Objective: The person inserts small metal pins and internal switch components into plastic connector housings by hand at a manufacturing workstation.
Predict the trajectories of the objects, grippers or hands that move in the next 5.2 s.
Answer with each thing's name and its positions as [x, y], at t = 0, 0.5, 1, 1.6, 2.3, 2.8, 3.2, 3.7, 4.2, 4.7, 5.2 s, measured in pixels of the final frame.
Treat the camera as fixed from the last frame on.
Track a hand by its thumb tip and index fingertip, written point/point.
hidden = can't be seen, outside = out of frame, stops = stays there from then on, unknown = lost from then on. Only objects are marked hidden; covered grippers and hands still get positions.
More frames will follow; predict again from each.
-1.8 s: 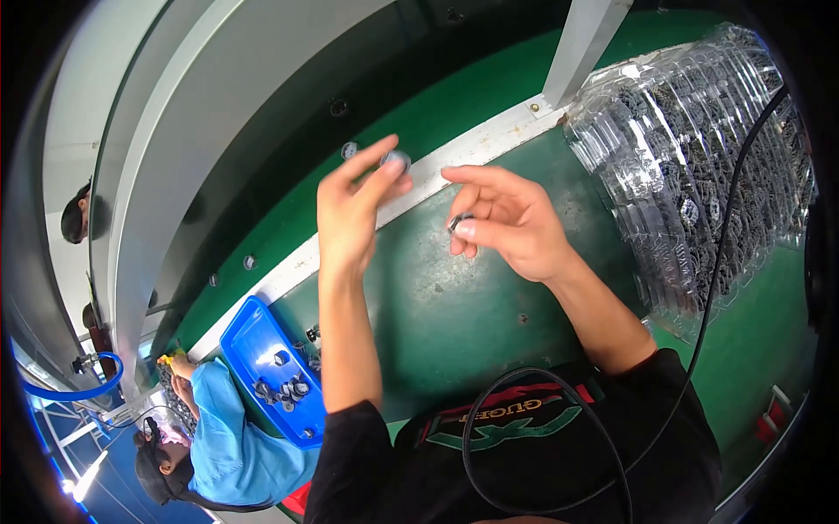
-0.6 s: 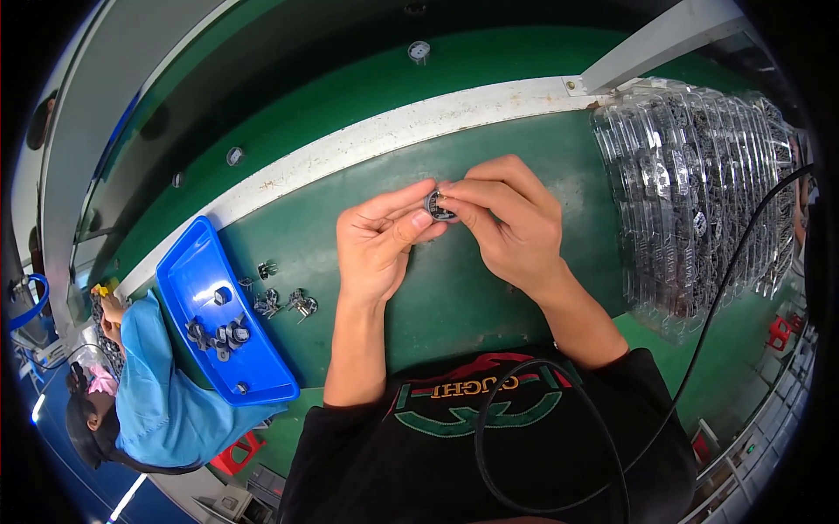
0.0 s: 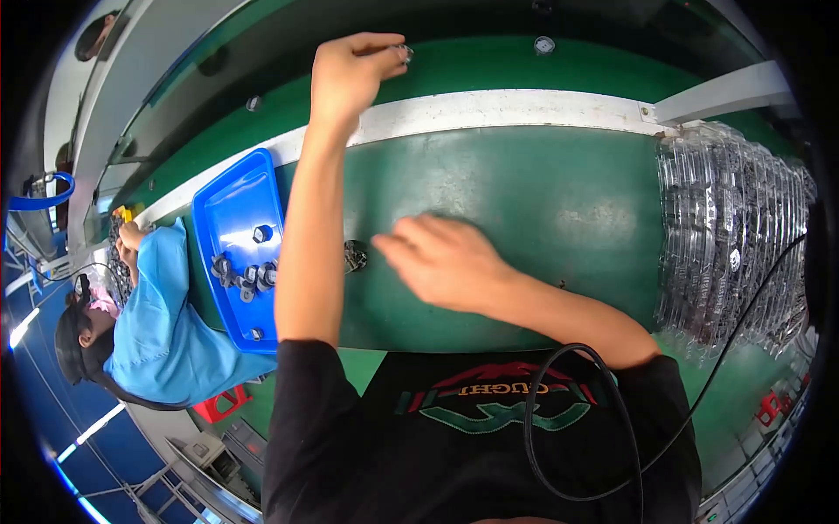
round gray connector housing: [405, 54] [466, 13] [543, 17] stops
round gray connector housing: [544, 46] [544, 46] [615, 64] [542, 166] [521, 185] [415, 47] [442, 14] [532, 9] stops
round gray connector housing: [253, 103] [253, 103] [253, 103] [253, 103] [253, 103] [253, 103] [253, 103] [522, 99] [535, 178] [497, 161] [354, 46]
black switch insert with metal pins: [354, 255] [393, 252] [572, 207] [552, 172] [504, 185] [412, 45] hidden hidden hidden hidden hidden
black switch insert with metal pins: hidden hidden hidden hidden [396, 243] [452, 211] [503, 183] [567, 149] [532, 177] [483, 161] hidden
left hand: [399, 52]/[398, 39] [433, 17]/[424, 9] [570, 64]/[579, 54] [498, 187]/[490, 143] [506, 201]/[503, 159] [410, 43]/[407, 36] [426, 9]/[409, 6] [511, 120]/[510, 86] [516, 199]/[522, 151] [467, 167]/[471, 139] [353, 45]/[349, 42]
right hand: [405, 264]/[391, 244] [403, 248]/[407, 242] [585, 222]/[581, 211] [555, 179]/[548, 163] [511, 184]/[514, 169] [416, 259]/[393, 240] [443, 244]/[444, 236] [553, 155]/[565, 152] [538, 177]/[542, 169] [511, 190]/[501, 162] [329, 231]/[329, 229]

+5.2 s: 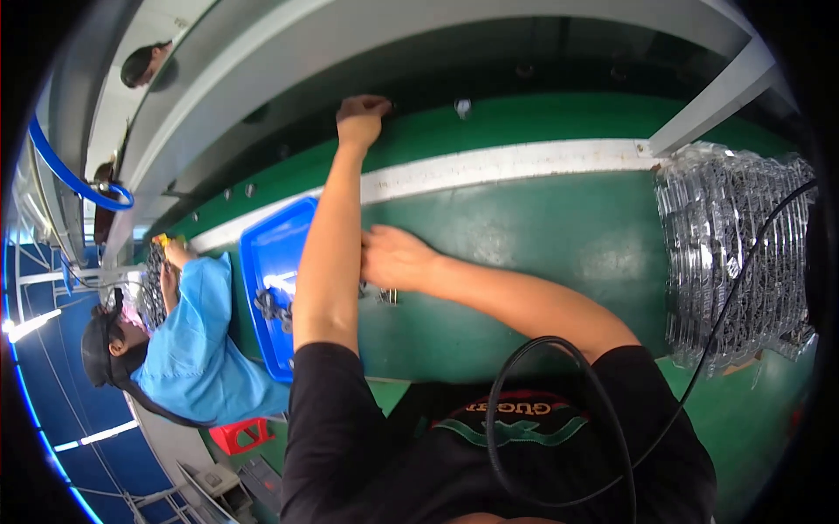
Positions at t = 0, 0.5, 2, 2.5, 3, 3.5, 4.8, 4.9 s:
round gray connector housing: [389, 107] [480, 91] stops
round gray connector housing: [463, 107] [502, 95] [499, 220] [406, 84] [500, 62] stops
round gray connector housing: hidden hidden [340, 127] [340, 127] [359, 121] [496, 194] [492, 215] [477, 181]
black switch insert with metal pins: hidden hidden hidden [393, 248] [452, 229] [529, 205] [490, 220] [476, 184]
left hand: [387, 104]/[383, 101] [492, 112]/[474, 95] [486, 224]/[489, 208] [407, 78]/[400, 83] [368, 124]/[364, 114] [482, 205]/[484, 181] [481, 223]/[480, 197] [468, 185]/[465, 170]
right hand: [367, 269]/[367, 267] [510, 231]/[491, 220] [516, 242]/[503, 214] [413, 333]/[388, 315] [414, 257]/[397, 248] [537, 205]/[528, 195] [512, 236]/[506, 220] [509, 239]/[500, 218]

